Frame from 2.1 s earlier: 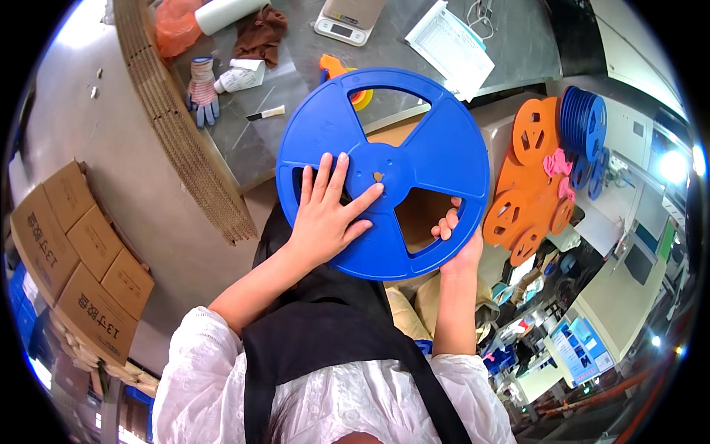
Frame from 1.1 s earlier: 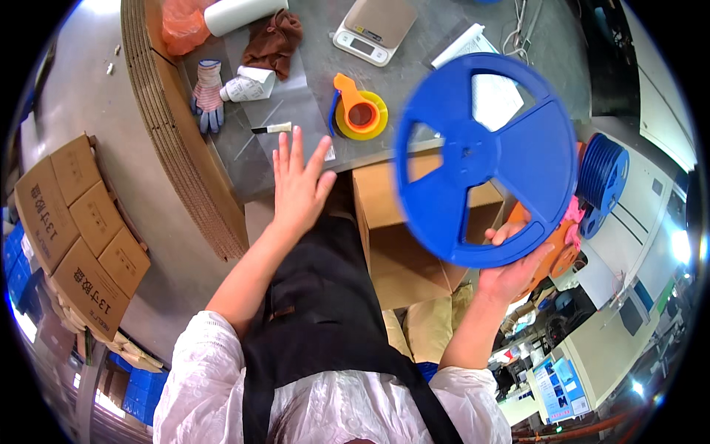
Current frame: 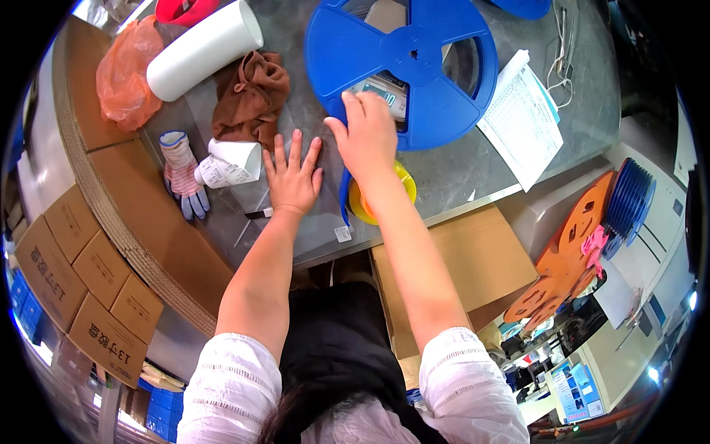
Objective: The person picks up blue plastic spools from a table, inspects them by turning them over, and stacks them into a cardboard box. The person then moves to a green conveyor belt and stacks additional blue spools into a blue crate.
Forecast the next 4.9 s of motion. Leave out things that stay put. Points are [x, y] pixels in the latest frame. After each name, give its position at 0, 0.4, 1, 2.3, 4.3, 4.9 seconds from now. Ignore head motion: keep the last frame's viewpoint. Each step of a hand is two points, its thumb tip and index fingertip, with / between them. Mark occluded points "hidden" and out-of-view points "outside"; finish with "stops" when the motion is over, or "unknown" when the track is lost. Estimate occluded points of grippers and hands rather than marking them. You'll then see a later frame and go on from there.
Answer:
right hand: [333, 118]/[348, 92] [499, 125]/[514, 116] [496, 146]/[523, 150] [496, 147]/[520, 155] [462, 163]/[489, 167] [466, 162]/[491, 166]

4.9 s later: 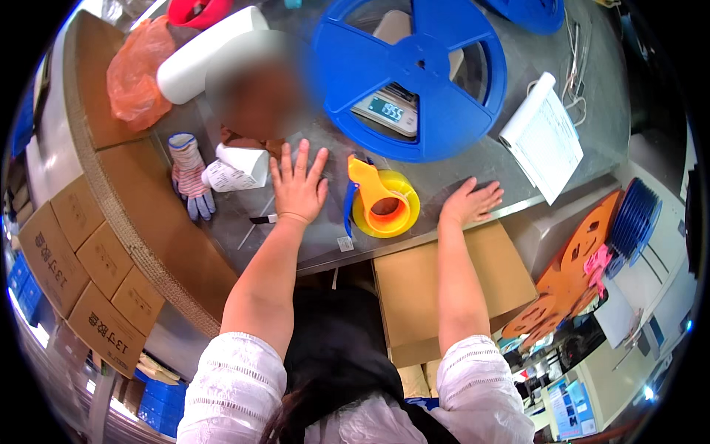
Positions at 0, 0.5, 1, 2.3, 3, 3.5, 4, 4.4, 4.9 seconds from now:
blue plastic spool: [416, 64] [416, 63] [590, 299] outside [507, 423] [538, 399] [556, 384] [561, 381] [576, 382]
left hand: [324, 181]/[326, 151] [326, 177]/[327, 148] [312, 149]/[307, 117] [433, 390]/[445, 385] [497, 383]/[505, 376] [522, 381]/[531, 375] [545, 388]/[558, 384] [548, 387]/[558, 386] [563, 384]/[575, 381]
right hand: [473, 178]/[498, 184] [395, 158]/[392, 126] [538, 378]/[557, 345] outside [488, 431]/[494, 426] [527, 410]/[532, 403] [552, 392]/[555, 385] [560, 388]/[562, 382] [571, 396]/[573, 388]

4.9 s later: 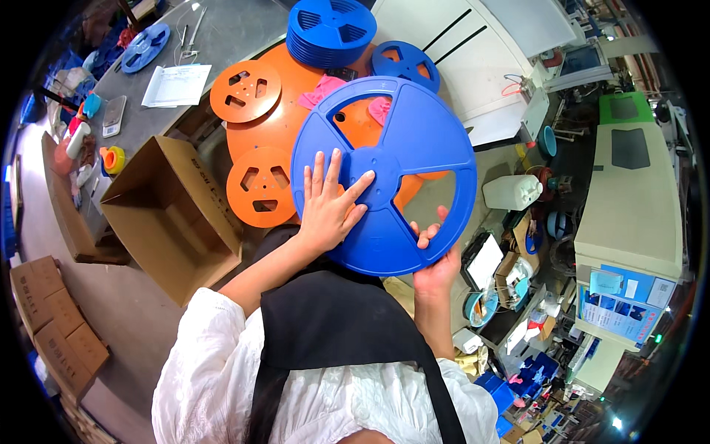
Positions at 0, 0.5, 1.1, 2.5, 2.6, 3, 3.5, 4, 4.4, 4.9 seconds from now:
blue plastic spool: [377, 176] [371, 145] [382, 117] [312, 100] [309, 101] [292, 100] [286, 98] [336, 21] [341, 22] [329, 16]
left hand: [362, 206]/[370, 177] [364, 180]/[369, 144] [347, 170]/[348, 137] [290, 123]/[337, 120] [288, 123]/[334, 121] [274, 125]/[314, 121] [271, 112]/[308, 110] [236, 169]/[248, 174] [240, 234]/[244, 237] [247, 237]/[251, 238]
right hand: [459, 228]/[440, 210] [453, 197]/[444, 177] [460, 182]/[453, 161] [379, 178]/[399, 145] [373, 177]/[392, 144] [345, 171]/[360, 142] [319, 184]/[317, 156] [338, 59]/[345, 48] [349, 57]/[352, 47] [328, 46]/[336, 24]

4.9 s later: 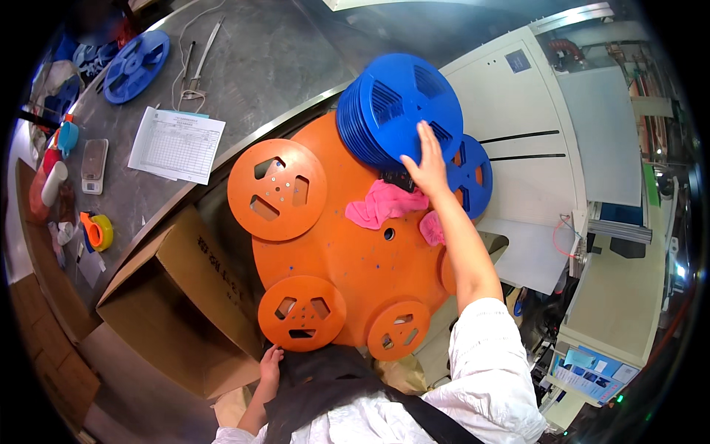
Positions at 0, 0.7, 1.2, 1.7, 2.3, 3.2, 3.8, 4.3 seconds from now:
blue plastic spool: [413, 107] [422, 113] [428, 125] [358, 361] [373, 437] outside outside outside
stack of blue plastic spools: [392, 120] [414, 122] [403, 127] [362, 361] [373, 433] outside outside outside
left hand: [277, 349]/[278, 345] [286, 363]/[285, 358] [283, 356]/[283, 350] [263, 359]/[263, 349] [290, 431]/[280, 411] outside/[287, 414] outside/[300, 422] outside/[311, 433]
right hand: [403, 154]/[420, 124] [345, 120]/[358, 116] [354, 131]/[356, 129] [463, 387]/[443, 372] outside outside outside outside

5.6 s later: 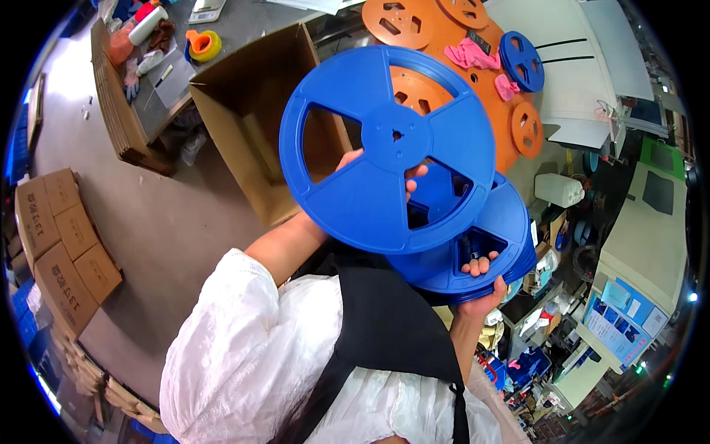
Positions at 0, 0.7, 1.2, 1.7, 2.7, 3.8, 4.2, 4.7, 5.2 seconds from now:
blue plastic spool: [393, 142] [384, 141] [365, 129] [306, 117] [341, 144] [362, 155] [414, 186] [370, 154] [384, 154]
stack of blue plastic spools: [461, 235] [475, 235] [482, 221] [489, 214] [483, 214] [458, 210] [471, 209] [460, 222] [461, 229]
left hand: [378, 141]/[419, 150] [360, 144]/[407, 155] [334, 136]/[377, 143] [270, 137]/[320, 114] [354, 169]/[363, 148] [378, 186]/[361, 145] [418, 215]/[408, 173] [344, 171]/[384, 177] [359, 156]/[400, 169]
right hand: [501, 279]/[494, 253] [516, 309]/[517, 285] [522, 310]/[523, 282] [525, 306]/[528, 280] [530, 302]/[530, 272] [504, 287]/[498, 256] [446, 250]/[444, 217] [487, 260]/[478, 237] [496, 268]/[488, 248]

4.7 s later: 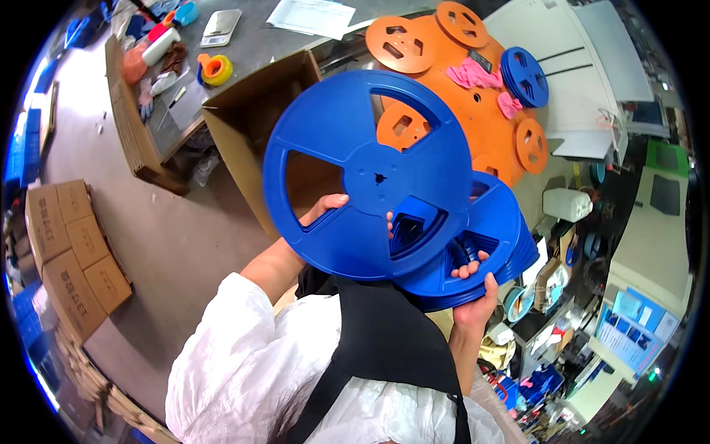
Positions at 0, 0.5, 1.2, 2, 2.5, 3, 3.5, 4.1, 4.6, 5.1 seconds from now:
blue plastic spool: [373, 175] [387, 175] [312, 142] [335, 154] [339, 176] [376, 192] [370, 198] [411, 211] [393, 190] [368, 164]
stack of blue plastic spools: [463, 239] [465, 245] [485, 240] [482, 237] [482, 239] [483, 242] [483, 243] [494, 224] [470, 219] [458, 244]
left hand: [348, 193]/[388, 197] [363, 178]/[402, 190] [283, 162]/[329, 161] [325, 174]/[352, 168] [352, 202]/[351, 178] [383, 217]/[374, 192] [382, 218]/[372, 191] [415, 235]/[404, 188] [409, 216]/[418, 199] [348, 188]/[393, 181]
right hand: [490, 274]/[482, 253] [501, 282]/[491, 263] [531, 322]/[520, 303] [537, 319]/[524, 301] [538, 314]/[524, 295] [539, 308]/[523, 288] [543, 304]/[525, 286] [485, 270]/[469, 244] [439, 259]/[438, 237] [484, 276]/[479, 261]

